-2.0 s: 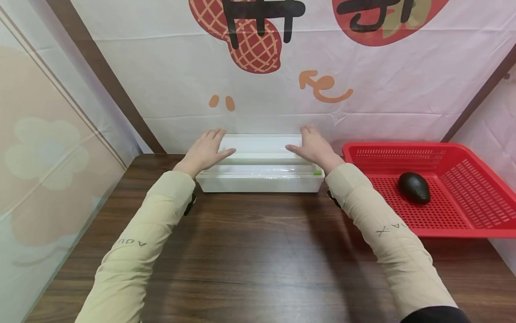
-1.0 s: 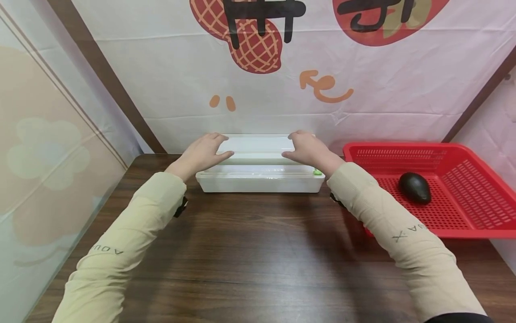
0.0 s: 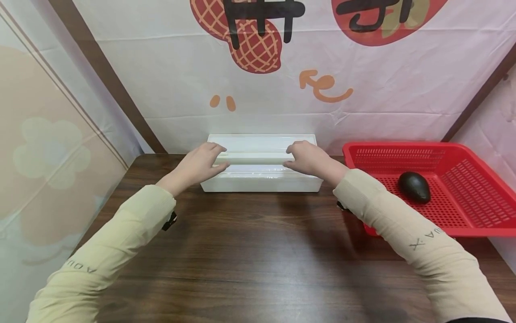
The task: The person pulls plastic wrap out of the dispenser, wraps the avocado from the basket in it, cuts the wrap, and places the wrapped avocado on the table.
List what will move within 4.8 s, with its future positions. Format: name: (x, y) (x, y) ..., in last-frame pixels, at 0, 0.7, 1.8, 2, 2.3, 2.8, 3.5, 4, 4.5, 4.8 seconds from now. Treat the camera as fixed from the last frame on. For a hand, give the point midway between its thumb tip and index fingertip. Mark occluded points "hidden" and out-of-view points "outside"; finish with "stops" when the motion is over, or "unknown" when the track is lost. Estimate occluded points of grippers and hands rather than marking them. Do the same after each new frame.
left hand: (217, 158) (212, 166) (208, 174) (207, 175) (205, 175) (204, 177) (202, 176) stops
right hand: (276, 158) (279, 166) (286, 174) (286, 176) (287, 177) (289, 179) (289, 178) (291, 174) stops

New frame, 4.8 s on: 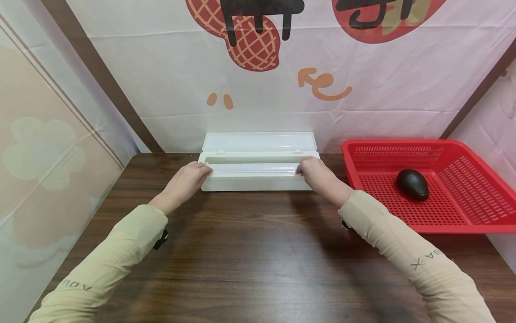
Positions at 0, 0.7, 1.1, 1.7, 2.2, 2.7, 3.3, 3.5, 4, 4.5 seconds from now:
left hand: (201, 173) (200, 172) (198, 169) (197, 165) (198, 161) (197, 160) (197, 158) stops
right hand: (290, 172) (293, 167) (294, 165) (294, 161) (296, 159) (298, 159) (297, 154) stops

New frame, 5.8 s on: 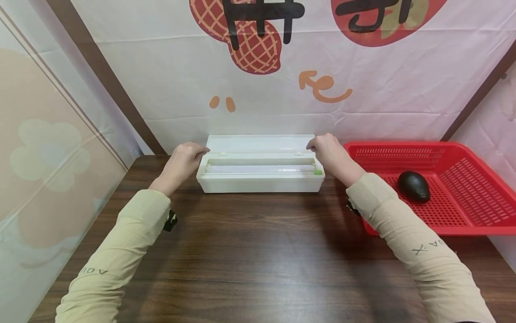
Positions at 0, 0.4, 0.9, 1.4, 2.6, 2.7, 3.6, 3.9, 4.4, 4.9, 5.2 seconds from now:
left hand: (196, 151) (195, 150) (194, 148) (193, 146) (193, 144) (193, 144) (192, 140) (191, 140) (190, 139) stops
right hand: (300, 148) (300, 146) (300, 144) (301, 142) (302, 139) (302, 139) (305, 137) (304, 136) (304, 136) stops

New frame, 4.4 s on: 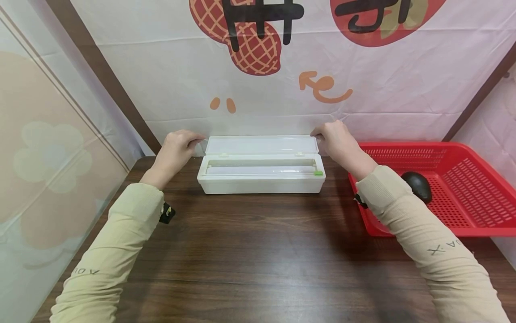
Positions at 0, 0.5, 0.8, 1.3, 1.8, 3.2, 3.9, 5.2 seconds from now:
left hand: (191, 140) (190, 138) (190, 136) (189, 136) (188, 134) (187, 129) (185, 126) (184, 122)
right hand: (304, 136) (306, 134) (306, 132) (304, 130) (305, 128) (307, 124) (309, 122) (311, 119)

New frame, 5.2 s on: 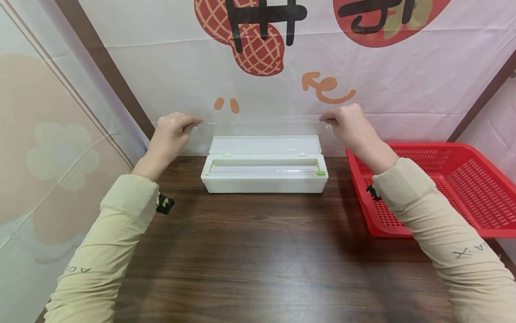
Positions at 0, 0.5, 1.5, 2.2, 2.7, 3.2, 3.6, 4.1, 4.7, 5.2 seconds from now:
left hand: (189, 122) (188, 121) (186, 118) (184, 116) (183, 114) (182, 111) (181, 110) (179, 109) (177, 107) (175, 104)
right hand: (313, 119) (314, 118) (314, 114) (316, 111) (316, 109) (317, 107) (316, 105) (317, 103) (317, 101) (319, 98)

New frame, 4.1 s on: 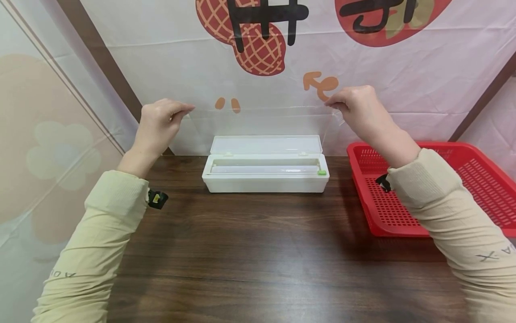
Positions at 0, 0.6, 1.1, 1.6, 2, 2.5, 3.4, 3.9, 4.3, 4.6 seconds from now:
left hand: (181, 109) (178, 107) (177, 105) (176, 101) (175, 99) (173, 97) (169, 93) (167, 89) stops
right hand: (318, 103) (319, 101) (320, 99) (321, 97) (323, 94) (324, 92) (327, 89) (329, 86) stops

